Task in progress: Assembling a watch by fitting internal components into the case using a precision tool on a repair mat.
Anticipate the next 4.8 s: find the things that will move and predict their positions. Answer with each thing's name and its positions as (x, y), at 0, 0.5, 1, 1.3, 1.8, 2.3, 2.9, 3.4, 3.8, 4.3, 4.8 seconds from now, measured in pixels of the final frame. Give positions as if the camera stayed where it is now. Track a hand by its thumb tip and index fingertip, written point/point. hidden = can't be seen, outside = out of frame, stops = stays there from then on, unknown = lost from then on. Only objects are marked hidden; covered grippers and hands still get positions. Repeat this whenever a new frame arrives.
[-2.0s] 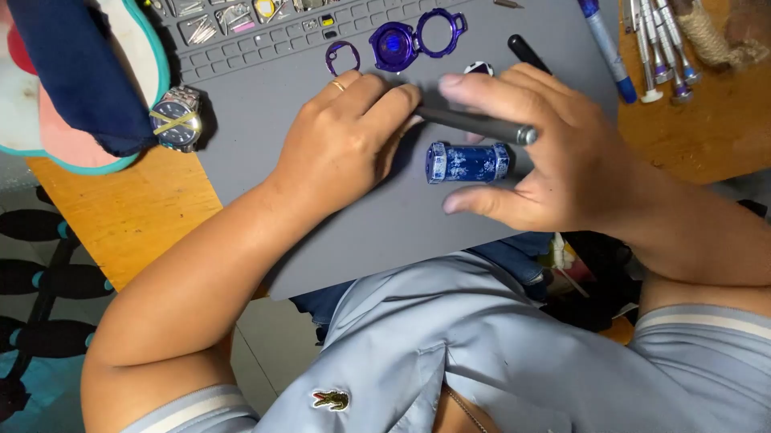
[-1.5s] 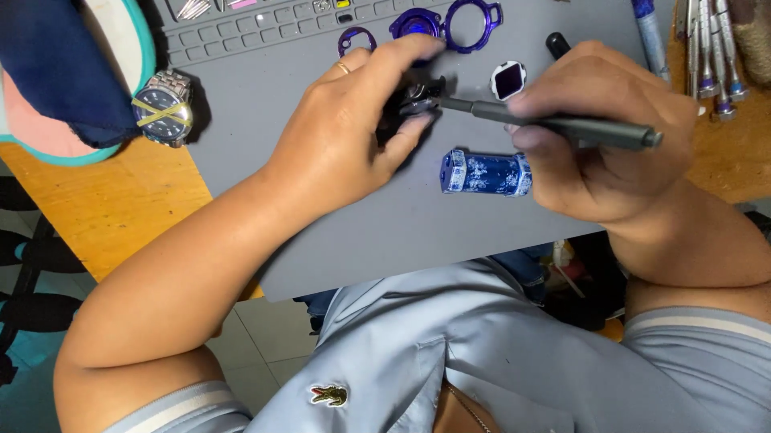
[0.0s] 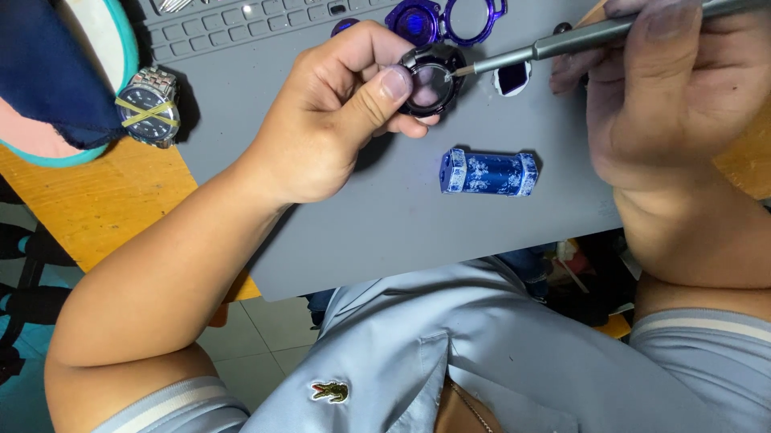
gray precision screwdriver: (608, 34) (619, 44) (615, 44) (611, 39) (598, 27) (543, 13) (547, 11) (546, 12) (546, 8) (623, 66) (548, 46)
black watch case: (429, 82) (426, 78) (428, 85) (429, 83) (426, 77) (420, 68) (420, 71) (419, 72) (424, 74) (424, 58) (447, 95)
clear round watch crystal: (428, 87) (430, 87) (429, 93) (429, 91) (426, 83) (419, 71) (419, 75) (418, 76) (423, 76) (422, 64) (448, 104)
left hand: (404, 78)/(417, 80) (406, 89)/(416, 83) (400, 92)/(414, 88) (400, 87)/(413, 83) (397, 77)/(416, 79) (390, 64)/(408, 67) (388, 64)/(411, 67) (388, 64)/(411, 67) (396, 64)/(415, 73) (391, 60)/(419, 64) (431, 110)/(445, 104)
right hand: (663, 2)/(605, 39) (692, 23)/(639, 21) (699, 20)/(635, 19) (682, 11)/(636, 10) (662, 5)/outside outside/(575, 21) outside/(577, 20) outside/(572, 28) outside (754, 58)/(684, 38) (496, 91)/(492, 73)

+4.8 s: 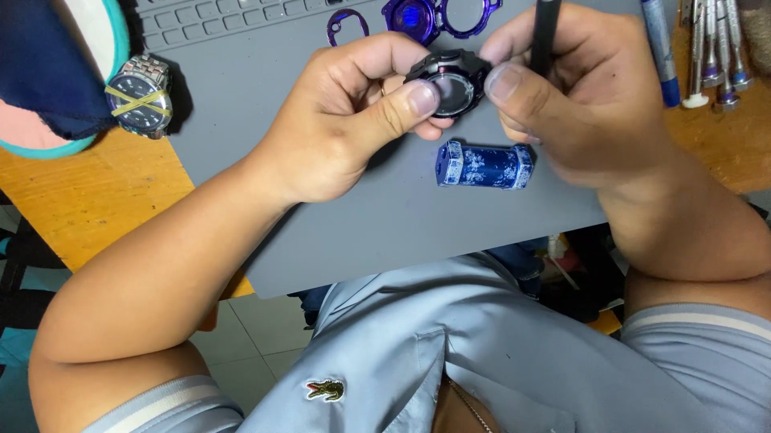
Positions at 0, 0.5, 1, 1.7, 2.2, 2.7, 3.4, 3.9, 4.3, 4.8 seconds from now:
gray precision screwdriver: (545, 36) (537, 47) (535, 92) (502, 103) (499, 90) (469, 105) (535, 132) (541, 168) (564, 204) (603, 189)
black watch case: (446, 84) (451, 89) (447, 66) (421, 39) (403, 31) (389, 109) hidden hidden (390, 109) (390, 109)
clear round watch crystal: (447, 93) (447, 120) (454, 101) (449, 102) (447, 97) (441, 99) (462, 114) (464, 126) (472, 149) (440, 101)
left hand: (432, 96)/(444, 92) (430, 113)/(450, 117) (431, 98)/(442, 104) (394, 63)/(420, 41) (374, 43)/(398, 34) (380, 105)/(379, 74) (430, 116)/(453, 100) (436, 140)/(458, 123) (451, 157)/(464, 164) (422, 107)/(426, 91)
right hand: (494, 80)/(490, 63) (491, 79)/(486, 96) (461, 116)/(484, 82) (476, 106)/(482, 101) (476, 95)/(479, 82) (445, 118)/(448, 77) (445, 121)/(505, 108) (461, 135)/(500, 129) (485, 163)/(509, 171) (501, 155)/(573, 157)

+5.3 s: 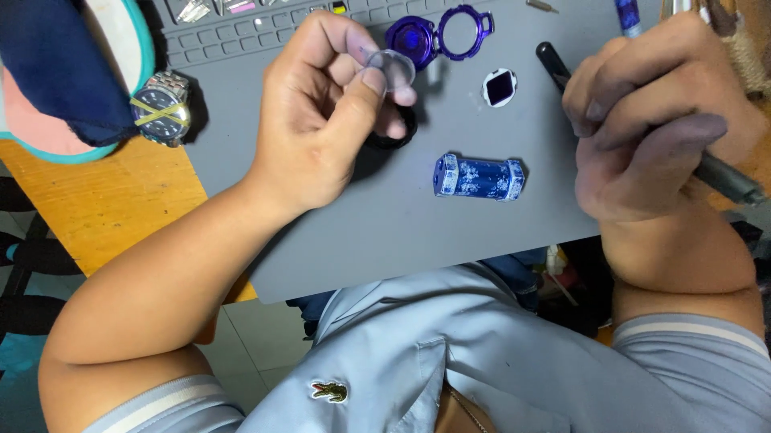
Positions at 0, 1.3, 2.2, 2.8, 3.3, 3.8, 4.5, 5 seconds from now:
gray precision screwdriver: (699, 162) (664, 168) (512, 172) (485, 181) (482, 180) (481, 179) (480, 178) (471, 183)
black watch case: (393, 125) (393, 125) (401, 122) (410, 122) (405, 119) (408, 123) stops
clear round watch crystal: (390, 70) hidden (294, 120) stops
left hand: (378, 71)/(373, 67) (300, 158)/(302, 134) (409, 153)/(382, 94) (431, 147)/(365, 117) (412, 141)/(381, 75) (420, 145)/(380, 85) (423, 146)/(380, 92) (422, 149)/(379, 98)
right hand: (713, 139)/(610, 157) (666, 140)/(579, 146) (470, 167)/(467, 119) (437, 171)/(447, 140) (441, 173)/(448, 143) (448, 167)/(443, 140) (449, 161)/(443, 143) (446, 155)/(436, 147)

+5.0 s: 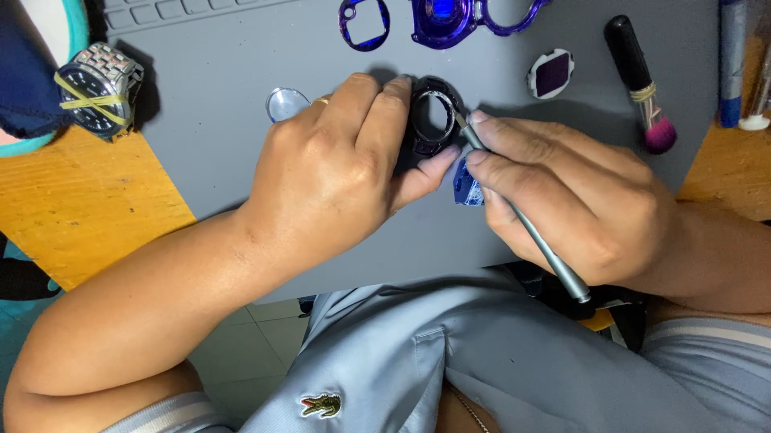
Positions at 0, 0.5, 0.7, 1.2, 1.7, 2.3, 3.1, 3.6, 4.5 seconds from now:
gray precision screwdriver: (523, 210) (527, 208) (528, 207) (519, 200) (518, 200) (519, 199) (521, 203) (600, 226) (612, 282)
black watch case: (432, 115) (437, 120) (436, 118) (439, 118) (437, 118) (431, 120) (427, 122) (445, 131) (450, 144)
left hand: (456, 154)/(402, 81) (466, 160)/(389, 118) (463, 158)/(396, 104) (458, 159)/(408, 80) (457, 158)/(408, 80) (451, 158)/(408, 78) (448, 156)/(412, 88) (455, 180)/(447, 86) (446, 207)/(467, 83)
right hand: (490, 168)/(479, 158) (492, 180)/(484, 156) (492, 176)/(485, 155) (487, 176)/(473, 152) (484, 167)/(475, 149) (479, 170)/(473, 152) (478, 173)/(475, 151) (542, 203)/(531, 172) (560, 257)/(552, 235)

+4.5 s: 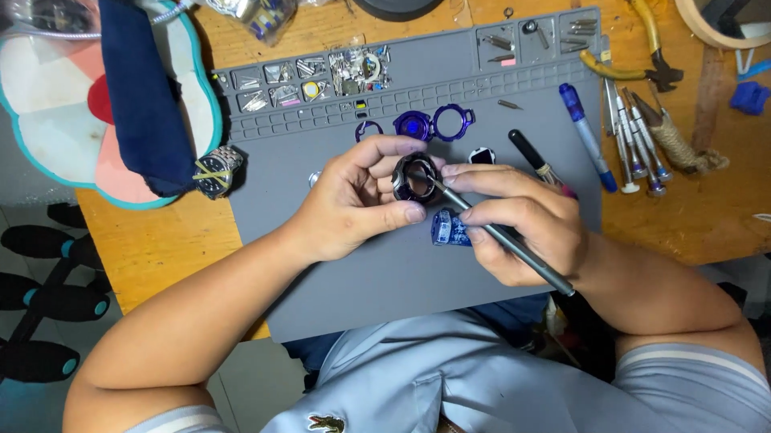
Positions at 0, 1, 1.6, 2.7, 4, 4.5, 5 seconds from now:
gray precision screwdriver: (501, 236) (493, 228) (487, 230) (478, 230) (490, 227) stops
right hand: (474, 225)/(468, 215) (469, 216)/(464, 202) (465, 214)/(462, 206) (454, 216)/(454, 203) (465, 214)/(463, 201) (466, 210)/(466, 202) (470, 211)/(470, 200)

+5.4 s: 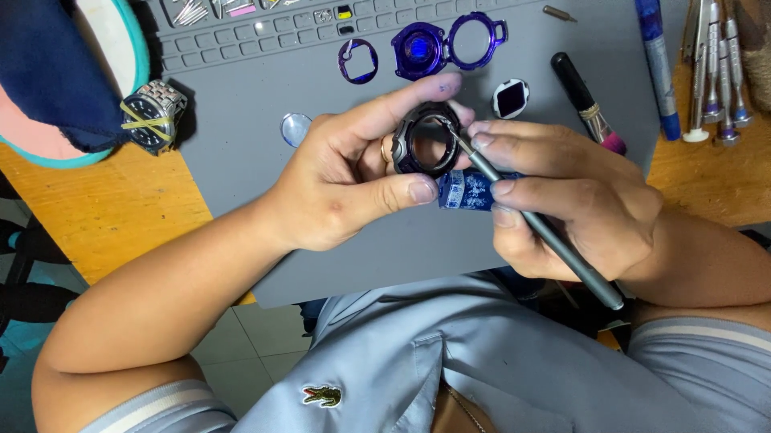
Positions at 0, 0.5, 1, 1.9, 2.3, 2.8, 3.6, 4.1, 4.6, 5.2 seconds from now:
gray precision screwdriver: (536, 221) (534, 219) (534, 219) (534, 216) (536, 220) (533, 219) (559, 157) (556, 156) (559, 154) (546, 128)
black watch case: (428, 140) (428, 143) (430, 145) (429, 142) (430, 145) (429, 145) (333, 28) (344, 30) (351, 43) (412, 154)
left hand: (428, 190)/(446, 82) (429, 197)/(446, 85) (431, 198)/(449, 87) (432, 194)/(445, 83) (433, 200)/(447, 85) (431, 198)/(449, 89) (348, 37)/(328, 7) (352, 50)/(358, 18) (358, 78)/(355, 19) (423, 188)/(437, 110)
right hand: (500, 204)/(507, 184) (499, 206)/(501, 183) (500, 205)/(504, 184) (502, 205)/(508, 181) (503, 205)/(507, 184) (497, 206)/(499, 183) (520, 139)/(534, 120) (520, 143)/(531, 117) (519, 139)/(534, 113) (507, 114)/(509, 102)

